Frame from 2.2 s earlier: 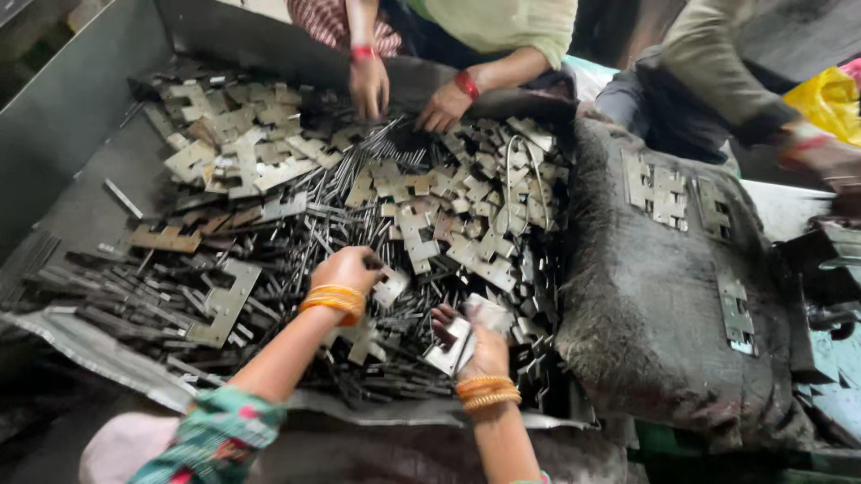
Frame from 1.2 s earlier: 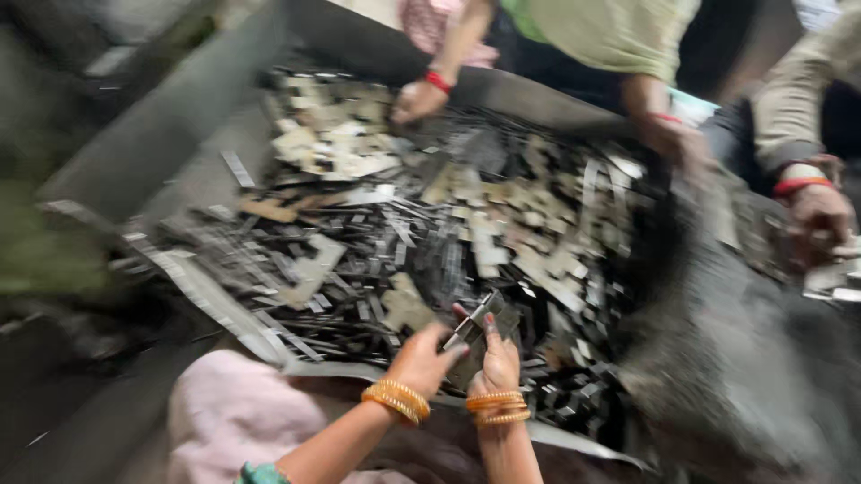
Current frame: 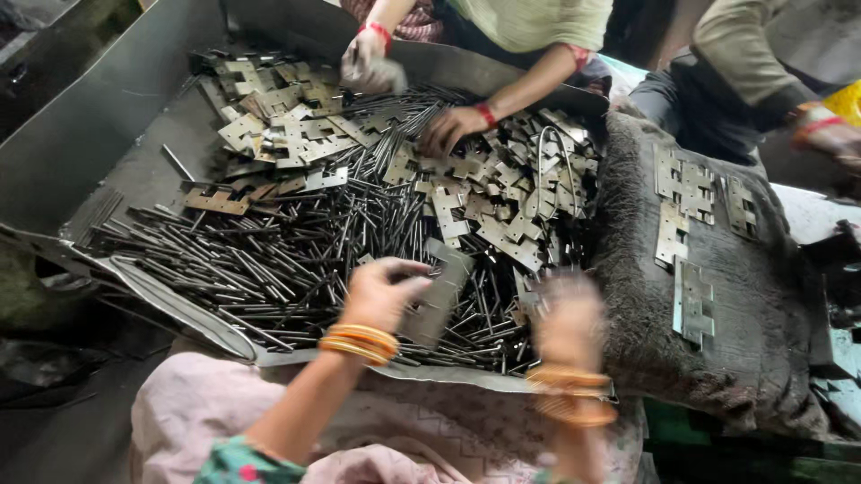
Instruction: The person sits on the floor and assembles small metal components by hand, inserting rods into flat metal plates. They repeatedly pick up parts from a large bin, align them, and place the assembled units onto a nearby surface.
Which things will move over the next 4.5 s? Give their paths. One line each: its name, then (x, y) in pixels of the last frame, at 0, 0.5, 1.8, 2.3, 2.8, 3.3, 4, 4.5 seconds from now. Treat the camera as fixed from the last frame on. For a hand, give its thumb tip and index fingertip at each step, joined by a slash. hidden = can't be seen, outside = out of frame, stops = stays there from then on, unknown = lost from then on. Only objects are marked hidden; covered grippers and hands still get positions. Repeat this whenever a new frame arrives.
notched metal hinge plate: (439, 293) hidden (420, 284) (416, 296) (747, 295) (732, 289) stops
notched metal hinge plate: hidden hidden hidden hidden hidden (467, 297) (442, 280) (490, 299)
left hand: (426, 282)/(427, 272) (307, 262)/(313, 259) (407, 304)/(405, 301) (294, 186)/(290, 185) (276, 189)/(271, 191) (455, 285)/(460, 280) (435, 224)/(431, 220) (411, 225)/(411, 225)
right hand: (550, 303)/(555, 287) (415, 301)/(414, 301) (417, 276)/(415, 264) (420, 323)/(421, 307) (729, 310)/(746, 311) (451, 317)/(442, 305) (453, 281)/(446, 273) (483, 290)/(477, 281)

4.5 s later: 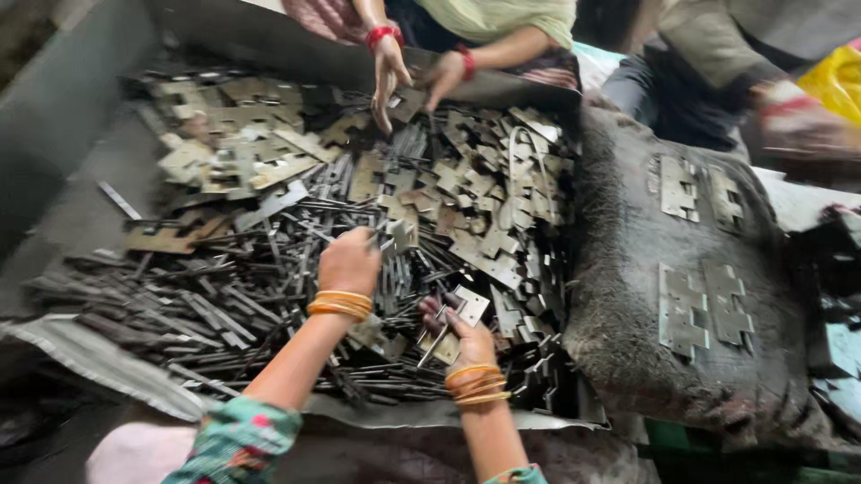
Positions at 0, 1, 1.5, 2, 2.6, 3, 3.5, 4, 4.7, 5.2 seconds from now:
notched metal hinge plate: (455, 324) (311, 328) (641, 267) (623, 269) (623, 269) (623, 269) (623, 269) (623, 269) hidden hidden
notched metal hinge plate: hidden hidden hidden (376, 315) (487, 297) (552, 287) (417, 341) (372, 337) (379, 381) (634, 280)
left hand: (367, 246)/(368, 247) (256, 264)/(261, 260) unknown
right hand: (453, 307)/(446, 296) (359, 343)/(358, 319) (625, 282)/(639, 270) (452, 317)/(424, 321) (412, 281)/(415, 282) (538, 288)/(529, 285) (415, 322)/(414, 308) (397, 313)/(380, 310) (423, 391)/(421, 366) (629, 305)/(652, 296)

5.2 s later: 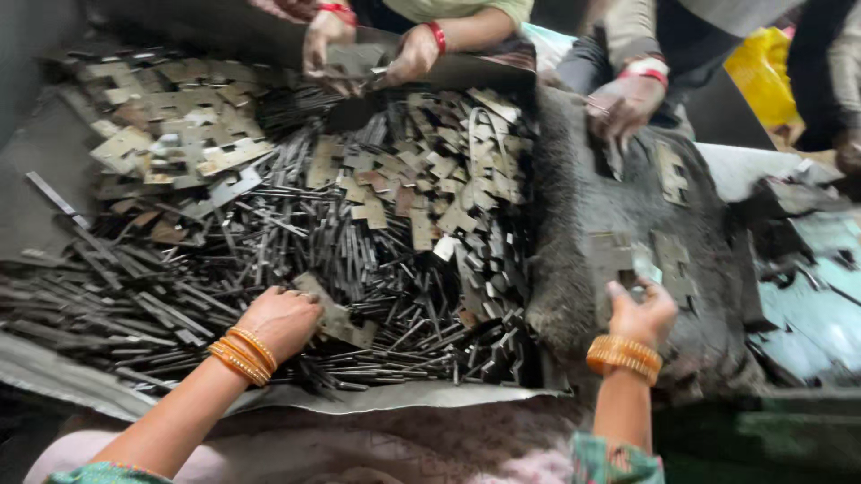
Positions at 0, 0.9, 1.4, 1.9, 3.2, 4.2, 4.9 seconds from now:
notched metal hinge plate: (616, 259) (592, 220) hidden hidden hidden hidden hidden
notched metal hinge plate: hidden hidden (337, 334) (475, 277) (346, 321) (594, 280) (614, 239)
notched metal hinge plate: hidden hidden hidden hidden hidden (158, 275) (384, 298)
left hand: (308, 319)/(311, 316) (207, 185)/(203, 194) (331, 353)/(326, 329) (395, 255)/(385, 262) (332, 338)/(335, 328) (143, 263)/(148, 270) (316, 335)/(313, 311)
right hand: (611, 284)/(632, 275) (368, 286)/(380, 252) (396, 253)/(382, 255) (492, 257)/(483, 255) (349, 302)/(366, 278) (590, 288)/(612, 275) (389, 304)/(379, 297)

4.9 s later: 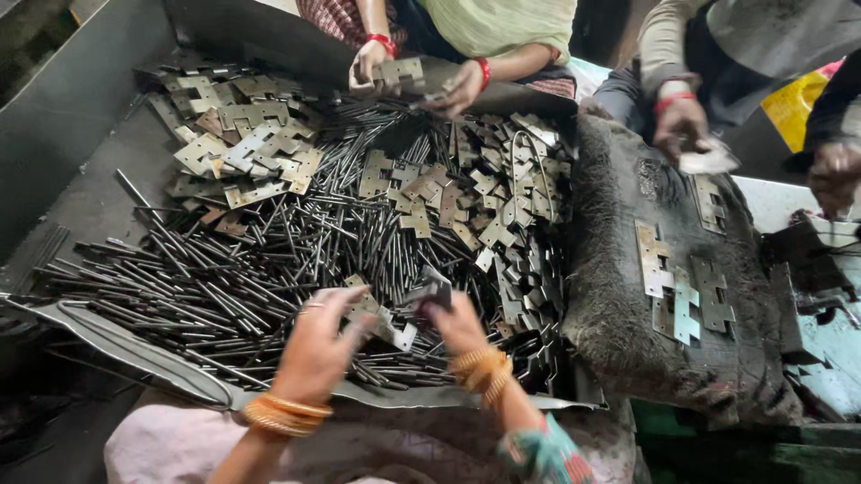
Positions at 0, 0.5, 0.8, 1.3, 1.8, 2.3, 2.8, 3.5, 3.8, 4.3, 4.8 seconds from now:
notched metal hinge plate: (433, 292) (433, 254) (492, 340) (486, 372) (474, 349) (442, 335) (493, 346) (637, 254) (637, 254) (637, 254) hidden
notched metal hinge plate: hidden hidden hidden hidden hidden hidden hidden (425, 304) (454, 274) (436, 307) hidden
thin steel rod: hidden hidden (478, 350) (467, 381) (456, 358) hidden hidden hidden hidden hidden hidden
left hand: (369, 320)/(366, 299) (356, 314)/(356, 310) (375, 313)/(373, 305) (375, 326)/(384, 316) (410, 308)/(413, 300) (419, 326)/(405, 302) (439, 313)/(436, 303) (409, 315)/(411, 313) (341, 300)/(348, 294) (354, 293)/(364, 293) (479, 238)/(469, 242)
right hand: (426, 305)/(417, 297) (447, 257)/(444, 254) (503, 319)/(488, 312) (479, 351)/(470, 336) (465, 340)/(463, 323) (429, 332)/(423, 311) (496, 354)/(505, 332) (431, 329)/(430, 299) (449, 287)/(437, 272) (429, 312)/(433, 307) (423, 325)/(416, 316)

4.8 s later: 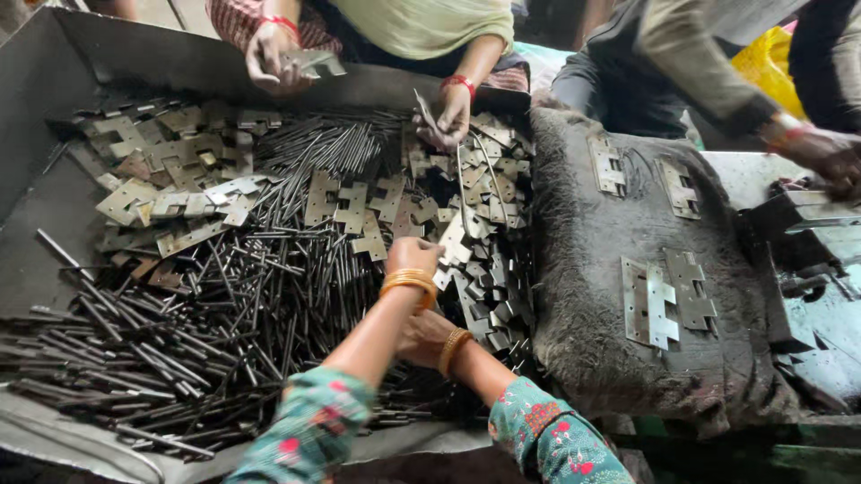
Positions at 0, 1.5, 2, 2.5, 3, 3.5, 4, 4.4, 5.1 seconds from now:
notched metal hinge plate: hidden (367, 336) (383, 342) (630, 255) (616, 279) (616, 279) (616, 279) (616, 279) hidden
notched metal hinge plate: hidden hidden hidden hidden hidden (527, 299) (413, 359) (342, 341) (390, 348)
bunch of metal hinge plates: hidden hidden hidden hidden (164, 211) (164, 211) (164, 211) (164, 211) (194, 193)
thin steel rod: hidden hidden hidden hidden hidden (501, 290) (414, 356) (323, 343) hidden
left hand: (442, 247)/(432, 251) (350, 359)/(350, 348) (172, 251)/(175, 241) (210, 268)/(202, 275) (336, 397)/(333, 370) (437, 279)/(425, 280) (381, 337)/(387, 322) (323, 364)/(315, 343) (163, 187)/(125, 191)
right hand: (394, 346)/(386, 338) (379, 329)/(390, 300) (400, 355)/(403, 340) (624, 267)/(661, 273) (403, 285)/(407, 289) (525, 295)/(529, 285) (446, 318)/(413, 315) (347, 330)/(339, 313) (405, 350)/(403, 328)

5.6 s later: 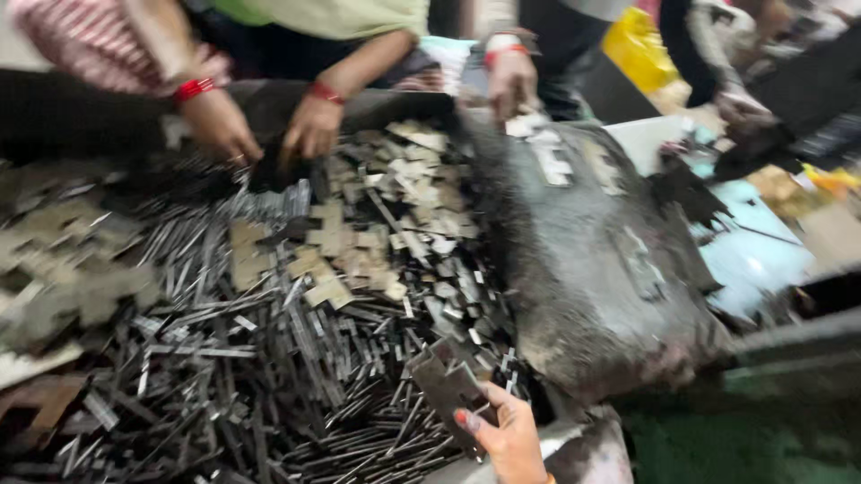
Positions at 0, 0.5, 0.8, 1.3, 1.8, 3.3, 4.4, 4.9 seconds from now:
notched metal hinge plate: (451, 390) (621, 261) (617, 296) (617, 296) hidden hidden hidden hidden
bunch of metal hinge plates: (61, 289) (27, 364) (170, 461) outside stops
notched metal hinge plate: hidden hidden hidden (338, 480) (385, 404) (549, 446) outside (505, 344)
left hand: (123, 250)/(70, 255) (42, 365)/(5, 375) (145, 470)/(137, 472) outside outside/(320, 443) (446, 401)/(447, 398) outside outside
right hand: (461, 417)/(462, 386) (605, 287)/(636, 280) (536, 343)/(555, 314) (381, 472)/(362, 462) (397, 420)/(373, 394) (542, 426)/(524, 422) (432, 477)/(420, 441) (529, 379)/(530, 359)

